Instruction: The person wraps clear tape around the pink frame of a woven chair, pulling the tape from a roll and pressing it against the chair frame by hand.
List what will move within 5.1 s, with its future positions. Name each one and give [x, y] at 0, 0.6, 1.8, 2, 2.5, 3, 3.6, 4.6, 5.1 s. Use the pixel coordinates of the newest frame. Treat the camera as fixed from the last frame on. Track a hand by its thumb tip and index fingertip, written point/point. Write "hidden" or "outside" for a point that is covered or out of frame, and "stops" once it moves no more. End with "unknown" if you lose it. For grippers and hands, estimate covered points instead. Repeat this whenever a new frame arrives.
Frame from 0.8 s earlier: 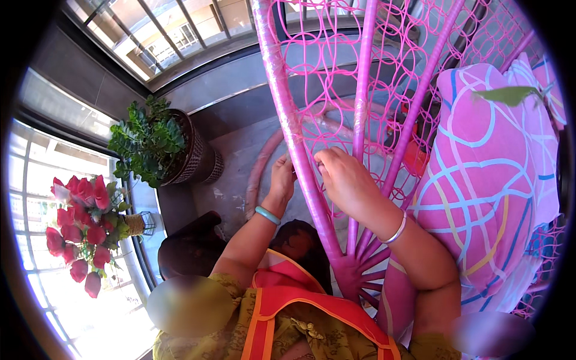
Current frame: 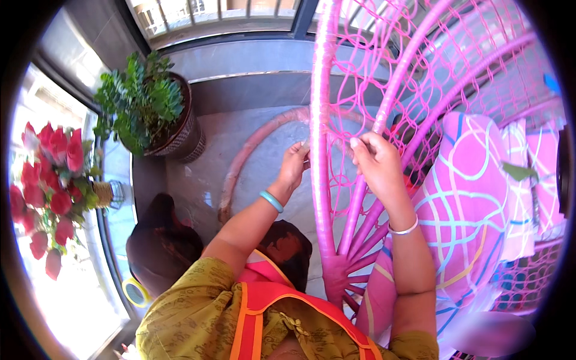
strip of clear tape: [329, 141] [308, 139] [314, 133] [313, 135] [330, 137] [327, 145] [310, 161] [315, 163] [311, 166]
left hand: [309, 143]/[314, 148] [297, 139]/[303, 144] [300, 136]/[308, 137] [305, 135]/[313, 135] [324, 131]/[329, 135] [326, 135]/[332, 137] [321, 141]/[330, 147] [333, 148]/[341, 155] [332, 141]/[340, 147]
right hand: [353, 142]/[354, 150] [353, 160]/[351, 162] [333, 151]/[336, 145] [331, 151]/[337, 148] [336, 152]/[346, 140] [333, 183]/[334, 161] [320, 196]/[323, 189] [324, 184]/[326, 169] [321, 189]/[320, 181]

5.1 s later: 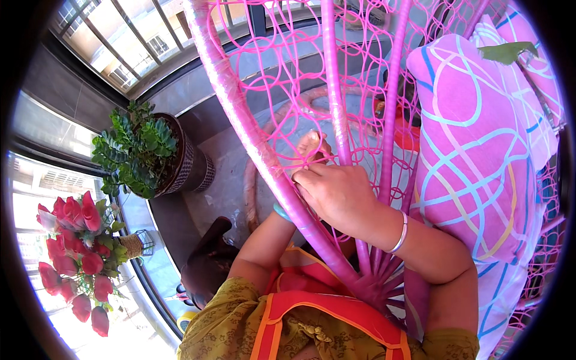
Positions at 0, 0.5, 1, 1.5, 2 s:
strip of clear tape: [295, 166] [296, 156] [303, 153] [316, 146] [266, 175]
left hand: [313, 134]/[324, 138] [313, 136]/[323, 135] [316, 141]/[325, 136] [288, 149]/[293, 150] [259, 189]/[255, 172]
right hand: [308, 188]/[305, 180] [311, 160]/[313, 154] [299, 194]/[285, 167] [300, 192]/[281, 158] [294, 211]/[285, 196]

